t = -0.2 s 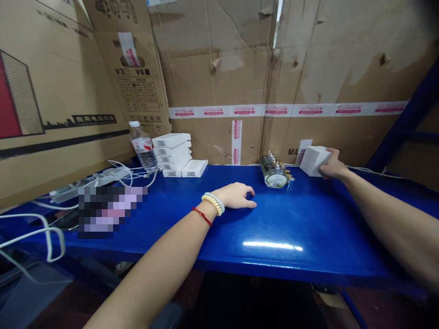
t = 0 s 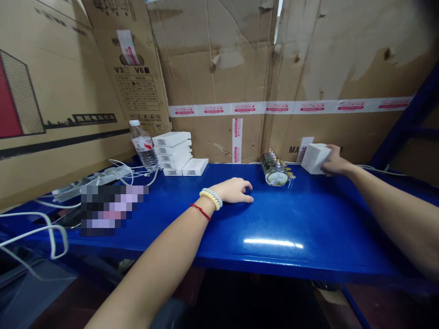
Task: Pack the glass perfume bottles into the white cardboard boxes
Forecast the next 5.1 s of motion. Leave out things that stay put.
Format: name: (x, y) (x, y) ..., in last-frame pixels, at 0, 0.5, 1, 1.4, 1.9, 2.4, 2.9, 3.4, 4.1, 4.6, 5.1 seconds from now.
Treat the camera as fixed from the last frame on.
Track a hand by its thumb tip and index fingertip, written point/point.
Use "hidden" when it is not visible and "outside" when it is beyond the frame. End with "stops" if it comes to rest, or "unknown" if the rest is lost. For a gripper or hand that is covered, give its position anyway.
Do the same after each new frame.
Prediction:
closed white cardboard box: (317, 159) (317, 159) (317, 159) (318, 159) (328, 158) stops
white box with green picture: (195, 166) (200, 165) (201, 166) (201, 167) (202, 167) (211, 159) (227, 165) (237, 169) (244, 161) (242, 165) (243, 173)
left hand: (252, 200)/(251, 190) (209, 171)/(198, 163) (206, 173)/(196, 167) (204, 174)/(195, 167) (205, 173)/(191, 165) (208, 177)/(199, 159) (219, 178)/(216, 155) (232, 178)/(228, 153) (240, 185)/(232, 154) (236, 185)/(232, 156) (238, 181)/(235, 153)
right hand: (321, 168)/(329, 148) (309, 170)/(329, 148) unknown

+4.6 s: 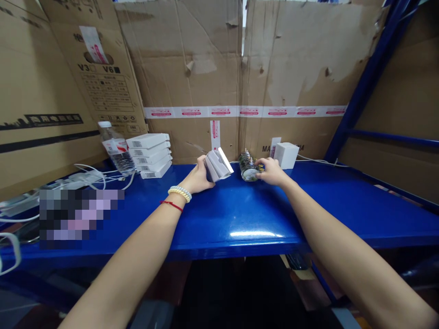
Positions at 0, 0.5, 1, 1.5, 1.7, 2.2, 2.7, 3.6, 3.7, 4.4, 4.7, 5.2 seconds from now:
white box with green picture: (218, 164) (218, 171) (223, 172) (225, 171) (228, 167) (229, 168) (197, 162) (188, 173) (188, 173) (202, 162) (206, 167) (202, 175)
left hand: (215, 183)/(209, 156) (216, 179)/(211, 154) (205, 177)/(216, 159) (206, 178)/(216, 159) (209, 174)/(219, 156) (210, 177)/(219, 157) (199, 177)/(186, 162) (223, 178)/(219, 167) (224, 178)/(221, 167) (196, 159)/(199, 164) (195, 160)/(207, 172) (192, 164)/(191, 174)
right hand: (256, 175)/(254, 166) (255, 175)/(254, 166) (241, 168)/(243, 166) (237, 169)/(240, 171) (240, 166)/(244, 175) (237, 176)/(239, 176) (263, 159)/(261, 158) (256, 173)/(255, 167) stops

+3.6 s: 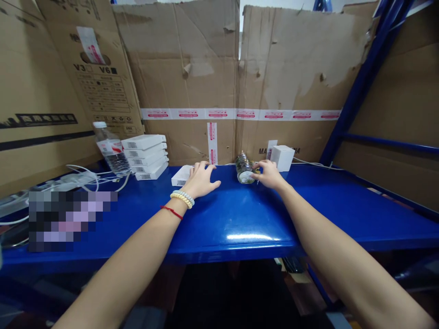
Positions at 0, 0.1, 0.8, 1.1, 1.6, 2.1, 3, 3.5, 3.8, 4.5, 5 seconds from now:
white box with green picture: (183, 175) (183, 175) (197, 164) (201, 170) (197, 178) (190, 182) (185, 182) stops
round glass perfume bottle: (246, 176) (246, 176) (246, 176) (246, 176) (246, 176) (246, 176) (230, 186) (229, 187) (229, 187) (228, 187) (234, 189)
small silver spray pump: hidden hidden hidden hidden hidden hidden (256, 177) (245, 186) (246, 191) (244, 190) (234, 176)
left hand: (219, 181)/(215, 169) (220, 181)/(217, 169) (191, 161)/(195, 166) (190, 163)/(203, 174) (188, 166)/(187, 176) (185, 175)/(178, 174) (228, 189)/(224, 185) (227, 189)/(222, 185) (227, 190)/(222, 185) (226, 190)/(222, 185) (231, 192)/(227, 186)
right hand: (251, 175)/(251, 170) (253, 176)/(252, 171) (253, 174)/(253, 169) (253, 174)/(253, 169) (253, 176)/(253, 171) (251, 174)/(249, 170) (255, 179)/(257, 178) (244, 186)/(245, 180) (257, 186)/(257, 182) (248, 193)/(243, 194) (236, 173)/(235, 173)

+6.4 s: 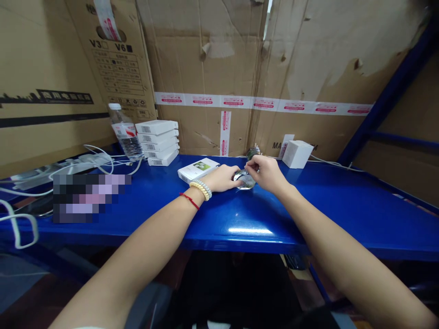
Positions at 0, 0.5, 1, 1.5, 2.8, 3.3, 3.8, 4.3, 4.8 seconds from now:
white box with green picture: (198, 170) (198, 170) (198, 170) (198, 170) (198, 170) (202, 171) (205, 169) (239, 161) (246, 164)
round glass perfume bottle: (245, 180) (240, 179) (244, 180) (243, 179) (245, 179) (245, 180) (269, 175) stops
shiny silver bottle cap: hidden hidden hidden (271, 162) (249, 166) (249, 167) (274, 163) hidden hidden
left hand: (243, 183)/(237, 179) (238, 181)/(238, 179) (242, 182)/(238, 178) (242, 183)/(238, 178) (245, 185)/(241, 172) (214, 161)/(202, 152) (215, 175)/(203, 158) (237, 181)/(233, 149) (241, 185)/(238, 149)
right hand: (247, 167)/(248, 171) (240, 173)/(245, 167) (260, 161)/(260, 161) (265, 170)/(265, 164) (248, 180)/(245, 159) (252, 186)/(249, 178) (271, 179)/(272, 168) (262, 156)/(266, 147) (254, 165)/(252, 150)

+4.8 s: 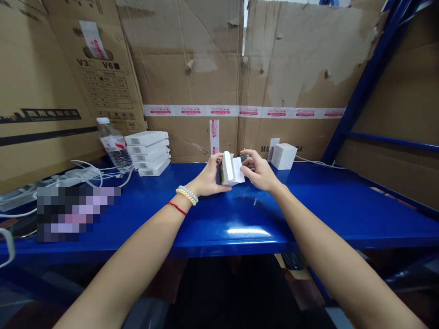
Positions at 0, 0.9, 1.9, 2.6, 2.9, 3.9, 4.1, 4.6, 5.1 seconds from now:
white box with green picture: (231, 170) (224, 172) (226, 172) (225, 174) (226, 176) (227, 188) (229, 197) stops
round glass perfume bottle: (258, 179) (258, 179) (258, 179) (258, 179) (259, 178) (260, 157) (248, 165) (242, 171) (243, 174)
shiny silver bottle cap: hidden hidden hidden (260, 167) (263, 165) (273, 148) (259, 151) (250, 159) (250, 161)
left hand: (231, 189)/(226, 155) (224, 165)/(222, 152) (220, 165)/(215, 166) (226, 175)/(221, 162) (226, 176)/(222, 164) (234, 173)/(231, 173) (237, 182)/(238, 183) stops
right hand: (241, 169)/(239, 155) (238, 176)/(230, 160) (237, 175)/(238, 171) (257, 155)/(258, 160) (255, 175)/(262, 168) (259, 155)/(259, 158) (249, 160)/(249, 164) (242, 166)/(241, 171) (240, 173)/(243, 176)

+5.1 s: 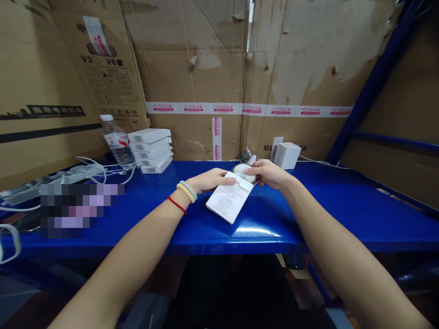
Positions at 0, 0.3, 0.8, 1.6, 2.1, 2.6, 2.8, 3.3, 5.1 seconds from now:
white box with green picture: (230, 196) (231, 194) (238, 181) (233, 183) (232, 184) (231, 183) (235, 184) (234, 182) (212, 159)
round glass perfume bottle: (244, 174) (245, 173) (242, 165) (233, 167) (231, 168) (231, 167) (233, 167) (234, 166) (279, 161)
shiny silver bottle cap: (252, 160) (250, 158) (250, 148) (238, 156) (236, 158) (237, 158) (239, 158) (240, 158) hidden
left hand: (239, 182)/(238, 183) (241, 179)/(238, 178) (243, 178)/(235, 163) (233, 180)/(229, 168) (233, 180)/(229, 168) (233, 180)/(228, 169) (236, 180)/(230, 168) (237, 180)/(230, 167) (213, 156)/(206, 150)
right hand: (241, 172)/(244, 175) (243, 166)/(245, 171) (245, 161)/(249, 141) (238, 169)/(237, 150) (241, 168)/(234, 152) (236, 161)/(235, 156) (240, 160)/(239, 153) (239, 162)/(242, 153) (290, 139)/(283, 150)

